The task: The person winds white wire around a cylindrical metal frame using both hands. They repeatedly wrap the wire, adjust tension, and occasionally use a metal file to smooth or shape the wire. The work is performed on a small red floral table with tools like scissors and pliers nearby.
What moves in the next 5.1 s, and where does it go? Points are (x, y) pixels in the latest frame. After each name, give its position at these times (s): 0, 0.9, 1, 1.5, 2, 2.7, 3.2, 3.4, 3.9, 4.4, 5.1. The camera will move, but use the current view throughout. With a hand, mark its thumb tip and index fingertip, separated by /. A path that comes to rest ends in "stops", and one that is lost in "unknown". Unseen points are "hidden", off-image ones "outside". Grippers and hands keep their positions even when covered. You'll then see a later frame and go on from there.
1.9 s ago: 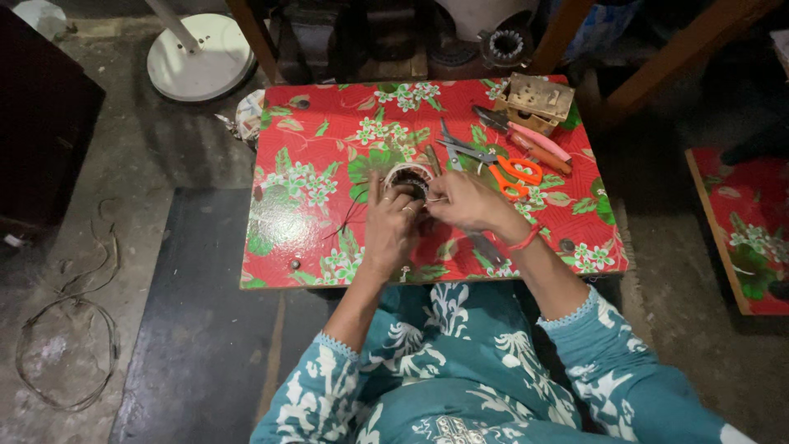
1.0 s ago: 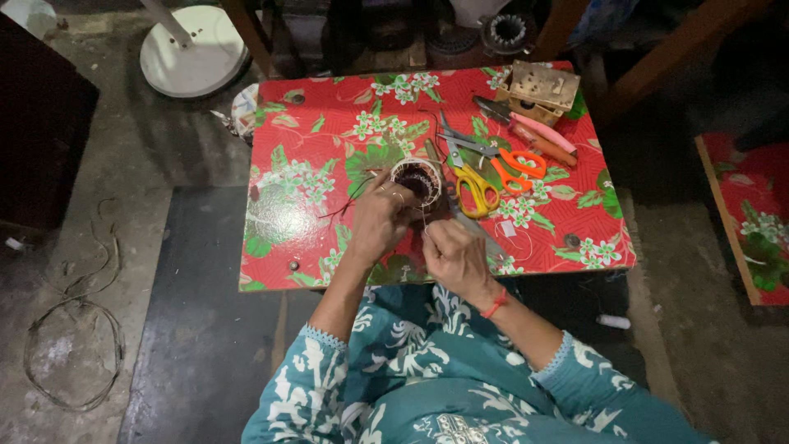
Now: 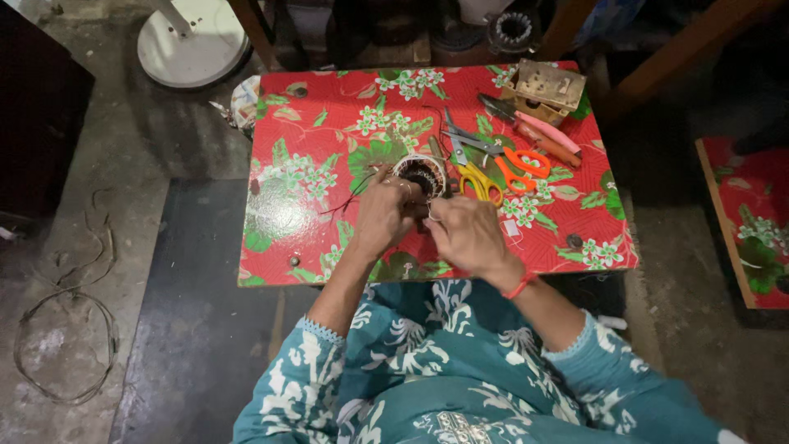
thin white binding wire: (430, 215) (433, 197) (433, 194) (426, 190) (441, 182) (435, 178) (444, 213) (421, 236) (439, 219) (443, 219) (443, 210)
left hand: (417, 210)/(420, 204) (429, 213)/(421, 207) (432, 214)/(417, 206) (422, 206)/(419, 197) (436, 222)/(427, 203) (431, 206)/(423, 200) (423, 206)/(420, 203) stops
right hand: (426, 222)/(440, 220) (436, 195)/(447, 186) (435, 192)/(445, 183) (420, 192)/(434, 190) (442, 177)/(445, 184) (436, 183)/(443, 188) (416, 265)/(413, 253) (400, 334)/(415, 317) (529, 204)/(532, 201) (502, 214)/(508, 216) (463, 217)/(469, 215)

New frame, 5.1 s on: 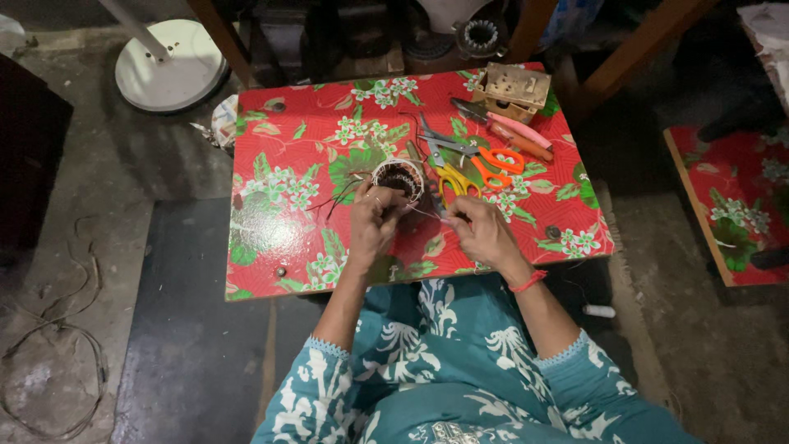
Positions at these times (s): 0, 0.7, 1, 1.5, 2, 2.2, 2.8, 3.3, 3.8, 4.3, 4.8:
thin white binding wire: (428, 213) (423, 219) (424, 218) (433, 213) (410, 205) (411, 204) (419, 203) (418, 212) (428, 218) (425, 215) (420, 216)
right hand: (447, 219)/(454, 216) (437, 229)/(443, 229) (438, 230)/(446, 231) (479, 192)/(485, 194) (416, 199)/(422, 202) (415, 204)/(421, 204) (431, 193)/(437, 191) (428, 208)/(435, 202) (455, 211)/(463, 213) (450, 211)/(456, 212) (444, 207)/(450, 211)

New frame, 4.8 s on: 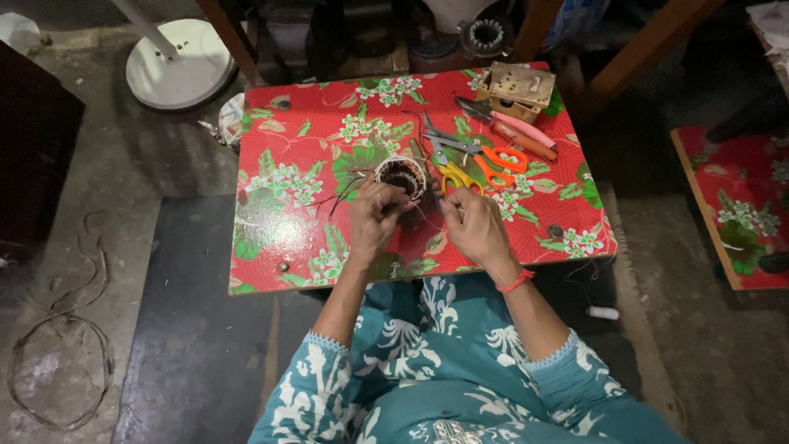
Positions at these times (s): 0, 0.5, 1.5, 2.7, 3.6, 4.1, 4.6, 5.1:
thin white binding wire: (420, 212) (422, 209) (413, 203) (427, 211) (413, 220) (415, 207) (427, 211) (527, 185)
right hand: (444, 203)/(451, 208) (435, 195)/(443, 203) (418, 204)/(400, 185) (457, 174)/(456, 168) (430, 224)/(419, 212) (415, 219)/(422, 200) (417, 210)/(414, 205) (638, 184)/(614, 174)

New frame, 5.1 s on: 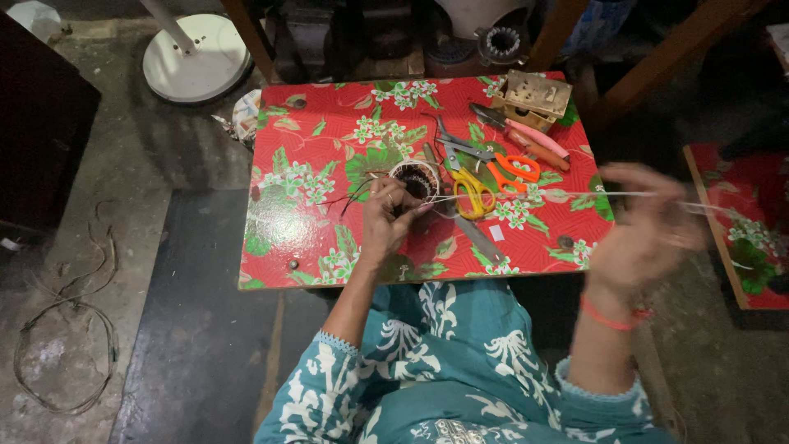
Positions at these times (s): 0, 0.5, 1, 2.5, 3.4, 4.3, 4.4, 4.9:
thin white binding wire: (542, 194) (444, 213) (440, 212) (425, 202) (431, 217) (427, 202) (429, 203) (430, 196)
right hand: (657, 198)/(632, 187) (507, 214)/(516, 175) (449, 221)/(455, 227) (428, 207)/(431, 203) (428, 220)/(439, 218) (428, 199)/(440, 197) (430, 199)/(441, 197) (428, 200)/(437, 191)

